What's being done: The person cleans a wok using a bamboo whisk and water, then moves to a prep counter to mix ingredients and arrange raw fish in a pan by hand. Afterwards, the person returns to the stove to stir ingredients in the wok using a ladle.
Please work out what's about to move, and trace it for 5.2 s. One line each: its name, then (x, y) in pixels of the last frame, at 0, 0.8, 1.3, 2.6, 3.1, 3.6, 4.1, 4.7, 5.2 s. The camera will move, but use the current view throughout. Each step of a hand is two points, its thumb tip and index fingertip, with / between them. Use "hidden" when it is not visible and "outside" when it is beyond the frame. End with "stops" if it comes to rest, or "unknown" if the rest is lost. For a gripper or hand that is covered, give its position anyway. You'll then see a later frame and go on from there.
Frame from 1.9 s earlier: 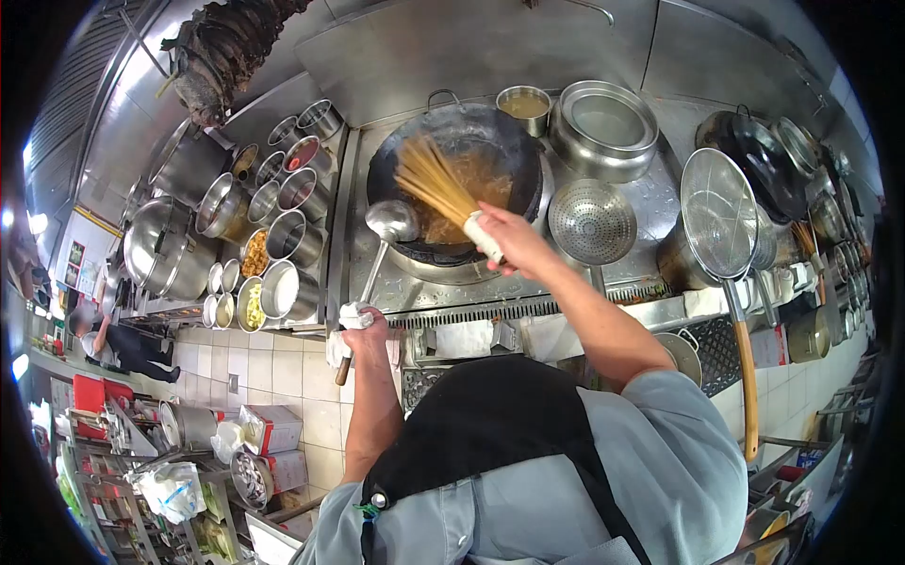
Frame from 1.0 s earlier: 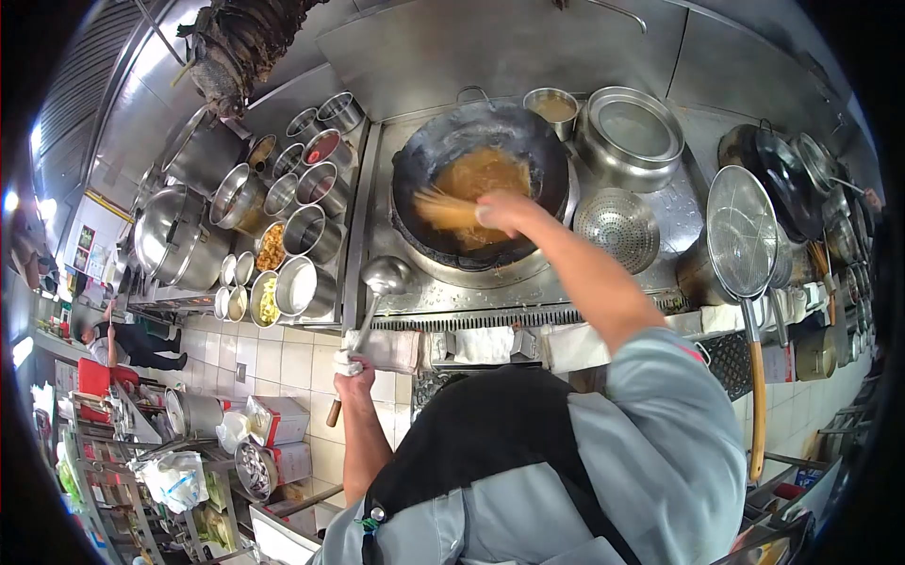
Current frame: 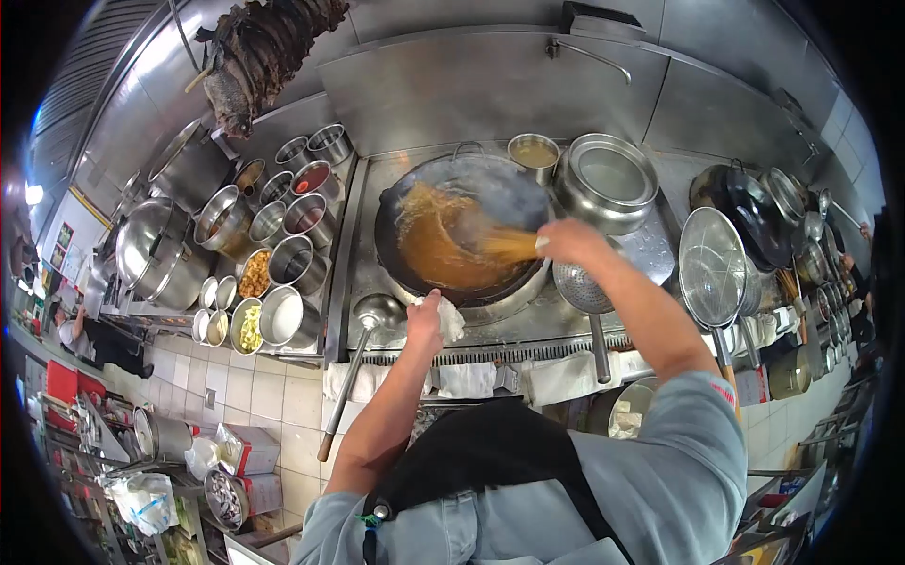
bamboo whisk: (506, 244) (456, 212) (479, 220) (474, 214) (522, 230) (443, 269) (424, 197) (565, 164) (627, 250)
white hand cloth: (447, 319) (374, 436) (364, 453) (332, 459) (325, 484) (344, 467) (347, 446) (442, 323) (461, 329)
left hand: (436, 291)/(427, 300) (360, 414)/(377, 417) (350, 433)/(369, 432) (307, 441)/(330, 433) (297, 464)/(322, 464) (322, 448)/(341, 446) (318, 428)/(344, 420) (438, 296)/(451, 300) (447, 305)/(453, 302)
right hand: (537, 251)/(541, 243) (468, 230)/(474, 232) (493, 238)/(501, 236) (482, 227)/(489, 231) (534, 254)/(539, 234) (467, 300)/(467, 282) (420, 229)/(426, 226) (594, 206)/(604, 189) (648, 286)/(647, 273)

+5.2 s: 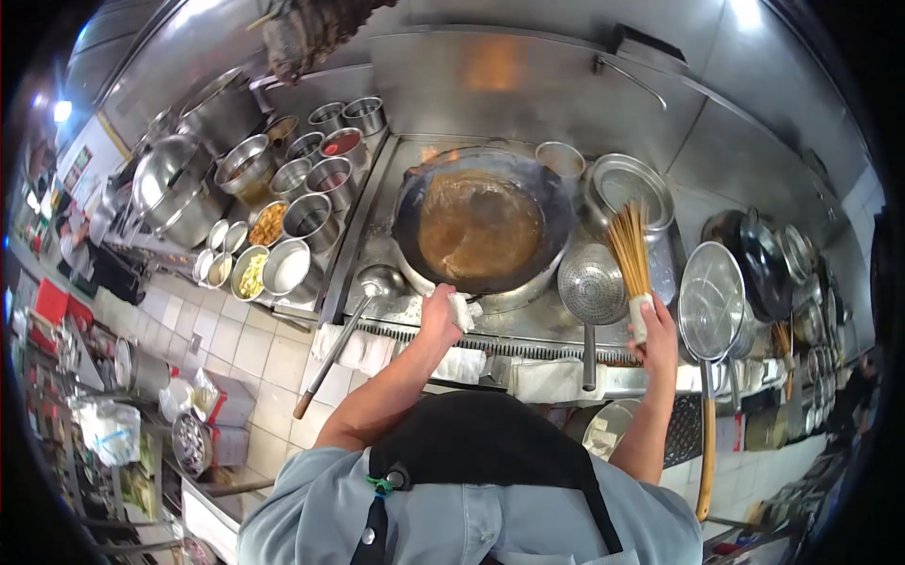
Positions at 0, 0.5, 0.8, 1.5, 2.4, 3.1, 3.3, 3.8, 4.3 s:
bamboo whisk: (633, 268) (610, 272) (597, 283) (606, 285) (392, 312) (376, 312) stops
large black wok: (482, 222) (474, 219) (462, 202) (461, 204) (478, 219) stops
long steel ladle with wooden grip: (346, 331) (346, 331) (346, 331) (346, 331) (342, 337) (484, 230) (613, 216) (629, 163) (635, 222)
white hand cloth: (461, 311) (439, 316) (425, 320) (427, 323) (327, 419) (332, 365) (345, 354) (409, 345) (459, 303)
left hand: (453, 284)/(458, 283) (428, 292)/(434, 293) (416, 296)/(423, 298) (419, 296)/(430, 297) (302, 397)/(323, 396) (320, 341)/(335, 343) (333, 333)/(349, 331) (395, 322)/(414, 323) (453, 271)/(468, 279)
right hand: (648, 302)/(649, 291) (619, 316)/(625, 301) (602, 336)/(613, 315) (611, 331)/(622, 315) (379, 345)/(389, 326) (466, 287)/(471, 273) (592, 254)/(599, 256) (633, 163)/(637, 169) (640, 231)/(639, 232)

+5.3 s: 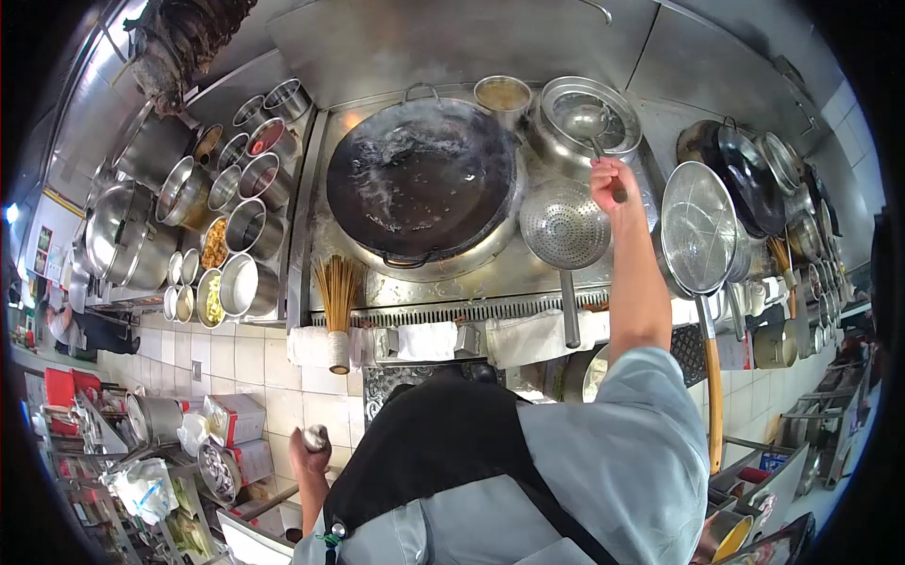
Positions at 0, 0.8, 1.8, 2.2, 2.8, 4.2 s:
bamboo whisk: (337, 308) (337, 308) (397, 215) (398, 157) (392, 163) (381, 221)
long steel ladle with wooden grip: (597, 148) (551, 289) stops
white hand cloth: (315, 438) (337, 436) (327, 438) (323, 439) (313, 426) (366, 309)
left hand: (295, 427)/(307, 425) (351, 437)/(351, 432) (345, 458)/(340, 460) (334, 435)/(334, 437) (310, 416)/(314, 420) (344, 282)/(370, 284)
right hand: (601, 158)/(599, 158) (525, 351)/(549, 329) (396, 249)/(405, 215) (388, 187)/(399, 177) (385, 192)/(395, 181) (403, 243)/(397, 228)

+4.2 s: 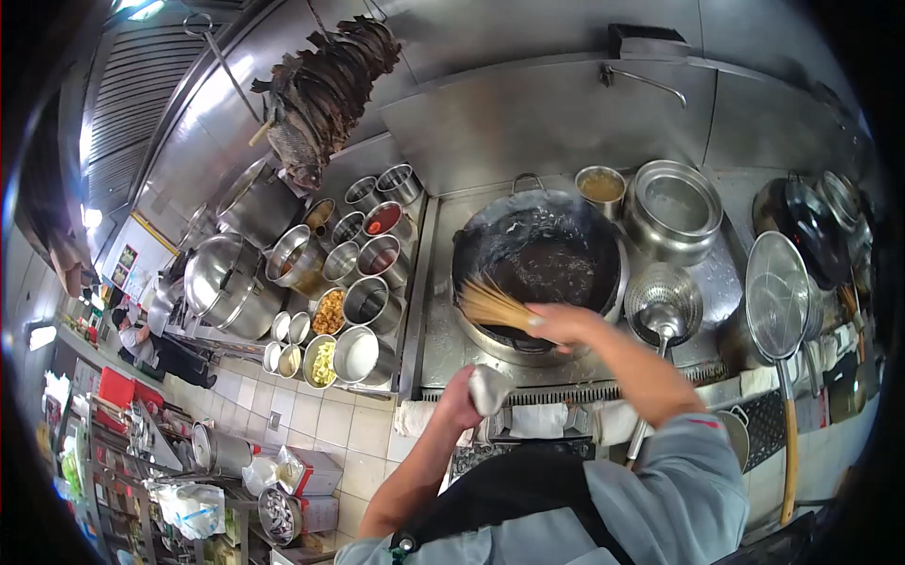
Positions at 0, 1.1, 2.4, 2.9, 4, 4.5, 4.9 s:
bamboo whisk: (502, 309) (670, 298) (655, 309) (465, 374) (444, 374) stops
long steel ladle with wooden grip: (656, 367) (656, 367) (656, 367) (656, 367) (695, 303) (670, 185) (689, 230)
white hand cloth: (489, 388) (500, 383) (511, 376) (417, 412) (508, 381) (533, 364) (537, 369)
left hand: (471, 363)/(495, 366) (490, 361)/(494, 362) (502, 354)/(512, 352) (415, 397)/(418, 396) (494, 353)/(517, 358) (523, 342)/(527, 342) (522, 340)/(531, 344)
right hand: (531, 331)/(524, 317) (684, 349)/(693, 323) (671, 374)/(683, 342) (493, 397)/(492, 375) (671, 362)/(674, 361) (664, 184)/(669, 187) (681, 235)/(686, 239)

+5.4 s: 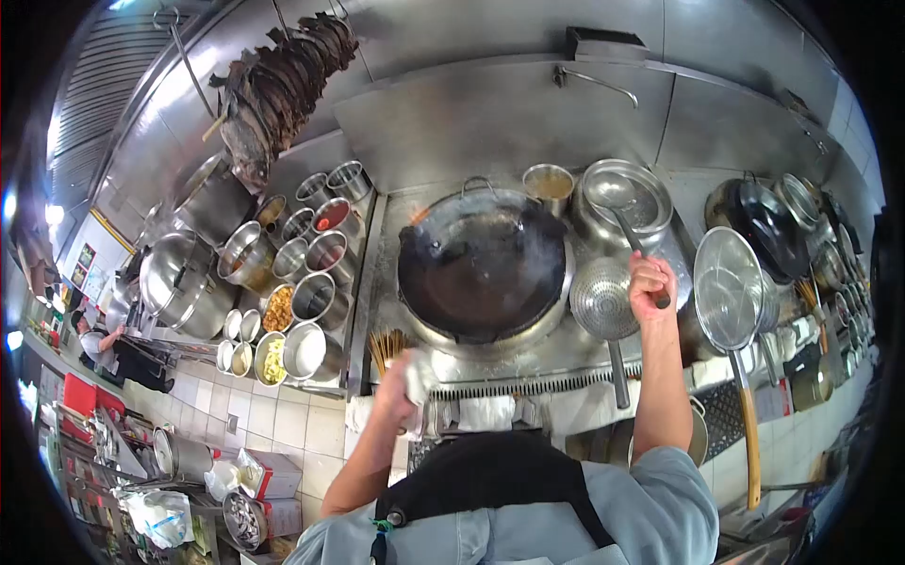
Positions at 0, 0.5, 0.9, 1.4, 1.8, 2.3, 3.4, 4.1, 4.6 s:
bamboo whisk: (386, 355) (386, 355) (386, 355) (386, 337) (516, 253) (517, 286) (437, 249) (575, 260) (571, 282)
large black wok: (481, 264) (481, 264) (481, 264) (481, 264) (481, 264) (481, 264) (480, 263) (491, 270) (502, 275)
long steel ladle with wooden grip: (628, 233) (607, 317) (596, 378) stops
white hand cloth: (419, 379) (371, 411) (366, 410) (371, 414) (372, 410) (373, 413) (472, 359) (416, 330) (421, 349)
left hand: (405, 353)/(420, 355) (372, 396)/(366, 392) (369, 397)/(370, 395) (365, 396)/(370, 397) (365, 395)/(366, 394) (368, 394)/(371, 395) (465, 340)/(464, 340) (431, 341)/(414, 322) (438, 362)/(420, 336)
right hand: (654, 257)/(645, 254) (574, 402)/(579, 391) (509, 411)/(518, 386) (400, 382)/(408, 351) (526, 271)/(532, 255) (537, 302)/(538, 286) (451, 271)/(455, 256) (588, 296)/(596, 279) (574, 326)/(590, 308)

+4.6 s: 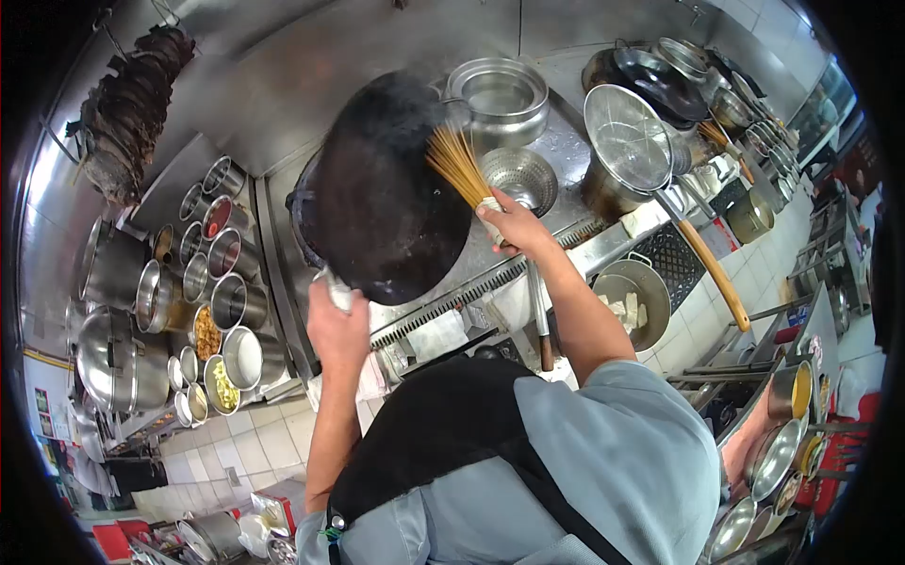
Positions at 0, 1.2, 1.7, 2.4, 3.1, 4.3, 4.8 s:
bamboo whisk: (464, 175) (372, 233) (340, 234) (415, 84) (336, 332) (336, 332) hidden
large black wok: (392, 191) (371, 196) (371, 196) (371, 196) (371, 196) (371, 196) hidden
white hand cloth: (337, 290) (395, 307) (332, 388) (324, 394) (324, 394) (324, 394) hidden
left hand: (359, 295)/(331, 278) (373, 285)/(381, 289) (330, 378)/(307, 375) (362, 458)/(350, 465) (385, 491)/(383, 492) (435, 529)/(435, 530) (432, 547)/(432, 546)
right hand: (482, 210)/(493, 191) (416, 243)/(407, 213) (366, 230)/(365, 222) (412, 125)/(425, 115) (445, 386)/(455, 389) (409, 369)/(414, 365) (360, 453)/(362, 447)

